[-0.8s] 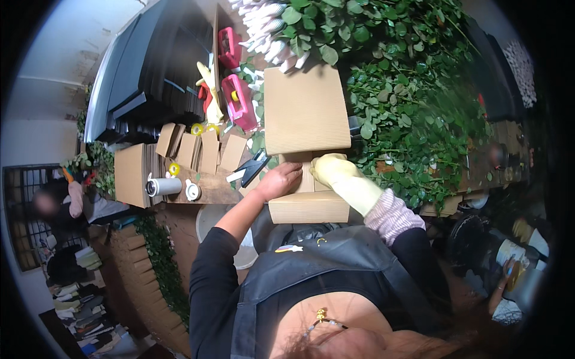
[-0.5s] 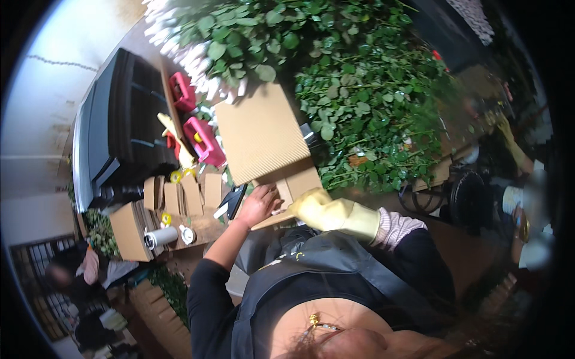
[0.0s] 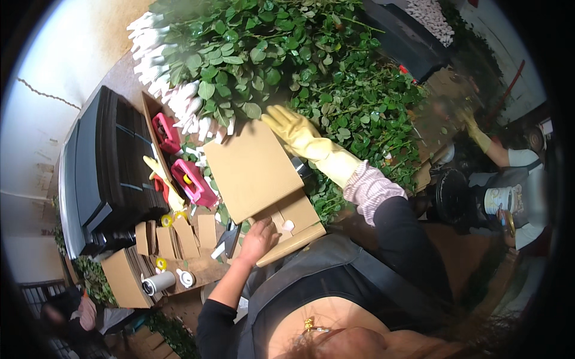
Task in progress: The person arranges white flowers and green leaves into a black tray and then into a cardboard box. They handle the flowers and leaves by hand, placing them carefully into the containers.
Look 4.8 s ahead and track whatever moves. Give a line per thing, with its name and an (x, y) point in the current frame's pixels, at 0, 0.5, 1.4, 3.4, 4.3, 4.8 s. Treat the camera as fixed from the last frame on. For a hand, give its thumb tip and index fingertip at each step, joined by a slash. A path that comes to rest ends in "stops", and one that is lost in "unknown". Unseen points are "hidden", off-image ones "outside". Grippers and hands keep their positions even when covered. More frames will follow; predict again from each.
corrugated cardboard wrapping sheet: (262, 193) (268, 202) (266, 205) (271, 202) stops
white rose with leafy stem: hidden hidden (281, 122) (312, 218) stops
white rose with leafy stem: hidden hidden hidden (296, 132) (313, 188) (301, 190)
right hand: (276, 144)/(267, 117) (299, 122)/(299, 116) (310, 108)/(304, 102) (318, 112)/(313, 102) (347, 171)/(334, 161) (342, 166)/(324, 162)

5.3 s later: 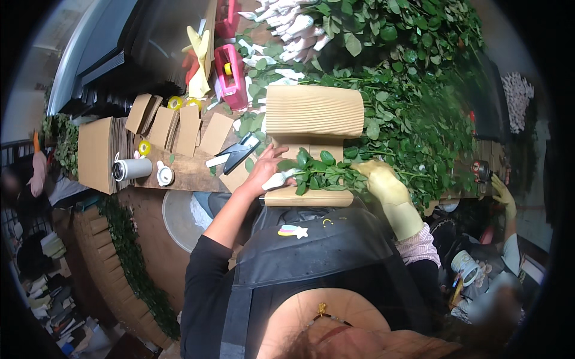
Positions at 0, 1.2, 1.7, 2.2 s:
white rose with leafy stem: hidden hidden (340, 82) (370, 99)
left hand: (294, 183)/(293, 163) (289, 174)/(293, 159) (287, 168)/(289, 160) (290, 164)/(290, 160)
right hand: (370, 177)/(355, 165) (365, 177)/(364, 175) (363, 76)/(360, 62) (400, 105)/(398, 99)

